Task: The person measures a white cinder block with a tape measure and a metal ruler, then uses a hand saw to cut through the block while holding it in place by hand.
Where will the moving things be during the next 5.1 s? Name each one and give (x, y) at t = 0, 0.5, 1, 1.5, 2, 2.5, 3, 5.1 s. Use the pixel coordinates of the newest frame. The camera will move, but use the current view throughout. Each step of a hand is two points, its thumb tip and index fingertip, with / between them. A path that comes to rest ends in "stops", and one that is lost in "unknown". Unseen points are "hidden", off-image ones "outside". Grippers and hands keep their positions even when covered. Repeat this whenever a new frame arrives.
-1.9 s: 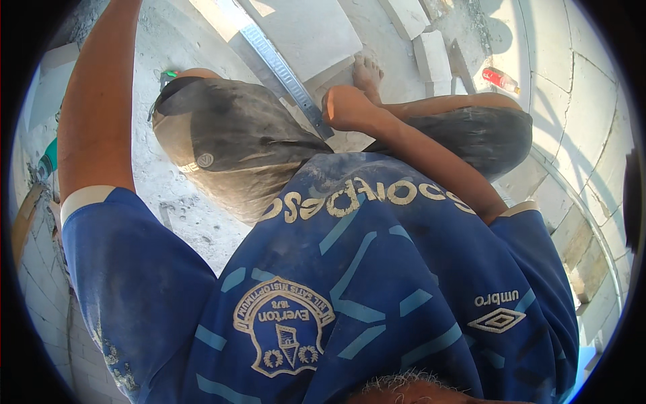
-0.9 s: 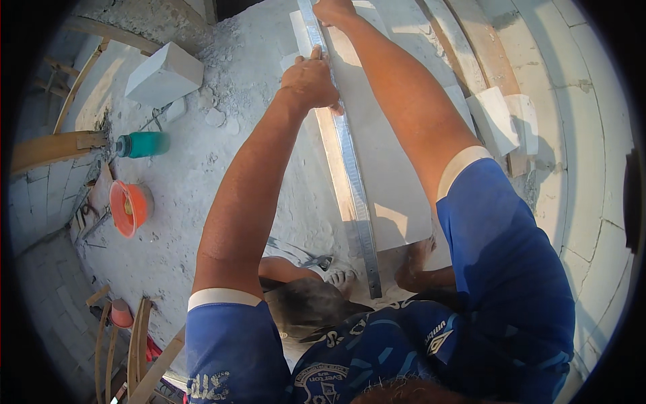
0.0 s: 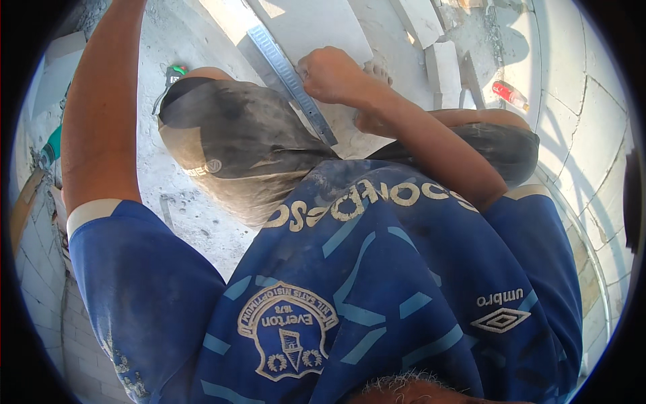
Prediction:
long metal ruler: (249, 25) (234, 12) outside outside (267, 54) (246, 29) (232, 29) (62, 88)
small marking nail: hidden outside hidden hidden hidden (386, 61) (447, 21) hidden
right hand: (309, 76)/(308, 74) outside unknown

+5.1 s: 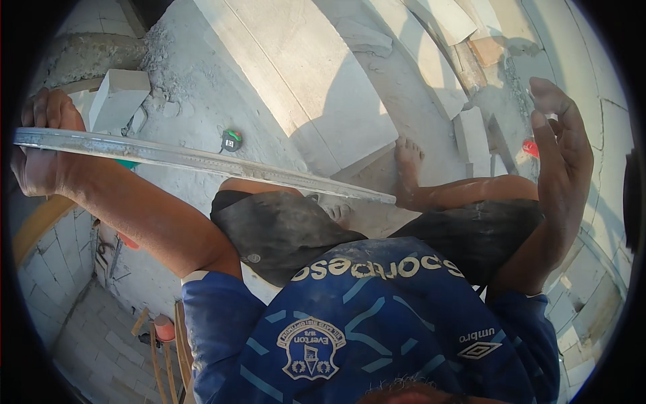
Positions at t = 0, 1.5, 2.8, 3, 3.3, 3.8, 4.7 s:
large white cinder block: (298, 76) (298, 76) (298, 76) (298, 76) (298, 76) (298, 76) (294, 48)
long metal ruler: (167, 155) outside (437, 36) stops
right hand: (539, 112)/(538, 100) (415, 60)/(431, 50) (440, 118)/(437, 114) (441, 126)/(438, 123) (437, 124)/(438, 122) (389, 53)/(392, 63) (346, 38)/(335, 50)

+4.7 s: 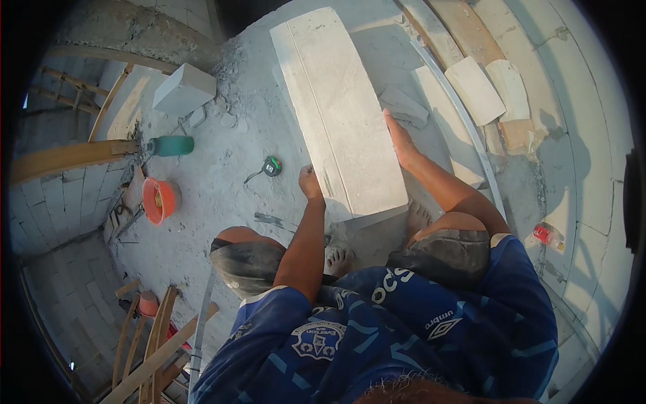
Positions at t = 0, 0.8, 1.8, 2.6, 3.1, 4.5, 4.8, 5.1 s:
large white cinder block: (338, 113) (357, 169) (262, 14) (276, 16) (244, 15) (325, 84) (342, 78) (339, 83)
left hand: (319, 162)/(316, 165) (315, 208)/(327, 203) (143, 29)/(193, 35) unknown
right hand: (385, 108)/(375, 115) (401, 137)/(392, 142) outside outside (370, 43)/(371, 54) (407, 132)/(403, 135) (412, 148)/(408, 152) (410, 155)/(406, 161)

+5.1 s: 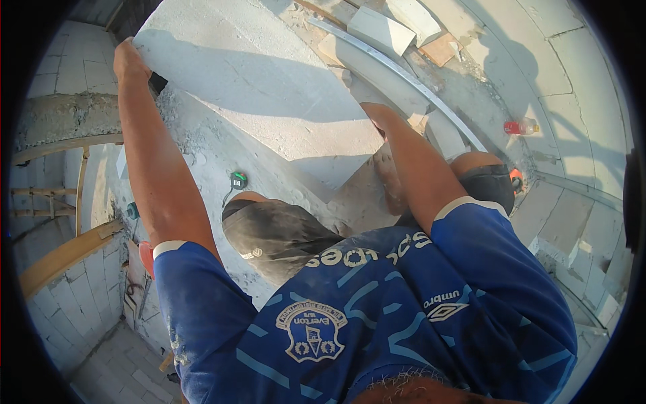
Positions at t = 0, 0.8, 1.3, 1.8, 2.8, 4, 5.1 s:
large white cinder block: (257, 81) (296, 112) (298, 116) (305, 125) (298, 121) stops
green and black tape measure: (238, 180) (238, 180) (238, 180) (238, 180) (209, 173) (239, 108) (238, 117)
left hand: (133, 34)/(142, 32) (191, 66)/(202, 65) (201, 73)/(208, 75) (208, 87)/(209, 90) (204, 172)/(205, 165) (246, 105)/(238, 87) (244, 108)/(245, 111)
right hand: (347, 113)/(349, 120) (371, 146)/(375, 150) (372, 142)/(379, 150) (378, 143)/(393, 152) (407, 131)/(411, 133) (245, 101)/(250, 104) (272, 57)/(279, 61)

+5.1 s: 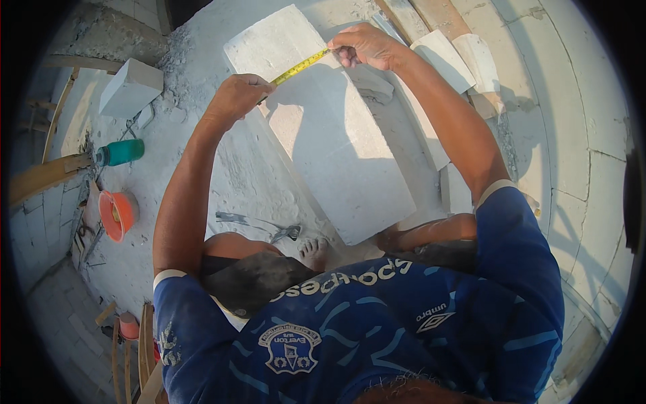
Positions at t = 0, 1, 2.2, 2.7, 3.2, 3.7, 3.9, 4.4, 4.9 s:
green and black tape measure: (257, 94) (232, 87) stops
left hand: (268, 86)/(266, 90) (241, 75)/(232, 86) (245, 76)/(240, 80) (242, 73)/(235, 77) (248, 73)/(240, 75) stops
right hand: (328, 42)/(332, 49) (315, 33)/(326, 39) (272, 45)/(275, 46) (276, 49)/(283, 49) stops

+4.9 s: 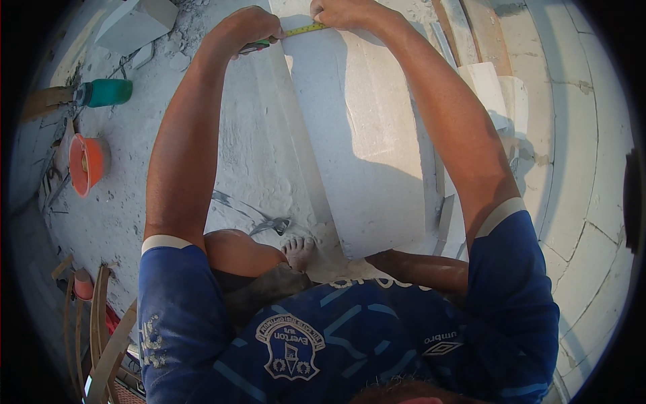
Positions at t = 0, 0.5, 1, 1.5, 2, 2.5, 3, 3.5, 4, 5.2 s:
large white cinder block: (353, 117) (353, 117) (353, 117) (353, 117) (353, 117) (344, 116) (345, 109) (359, 97) stops
green and black tape measure: (259, 43) (260, 43) (260, 44) (264, 44) (274, 54) (282, 136) (295, 129) (284, 68) (353, 141) (258, 111)
left hand: (286, 32)/(274, 32) (284, 32)/(270, 32) (284, 32)/(272, 32) (286, 32)/(275, 36) (295, 40)/(280, 48) (299, 120)/(296, 125) (314, 114)/(312, 120) (303, 59)/(295, 64) (367, 135)/(351, 137) (278, 104)/(264, 99)
right hand: (325, 20)/(328, 19) (327, 19)/(330, 21) (314, 28)/(317, 21) outside (456, 159)/(454, 166) (422, 211)/(411, 215) (415, 202)/(402, 205) (428, 122)/(422, 128) (386, 141)/(383, 150) (402, 105)/(401, 98)

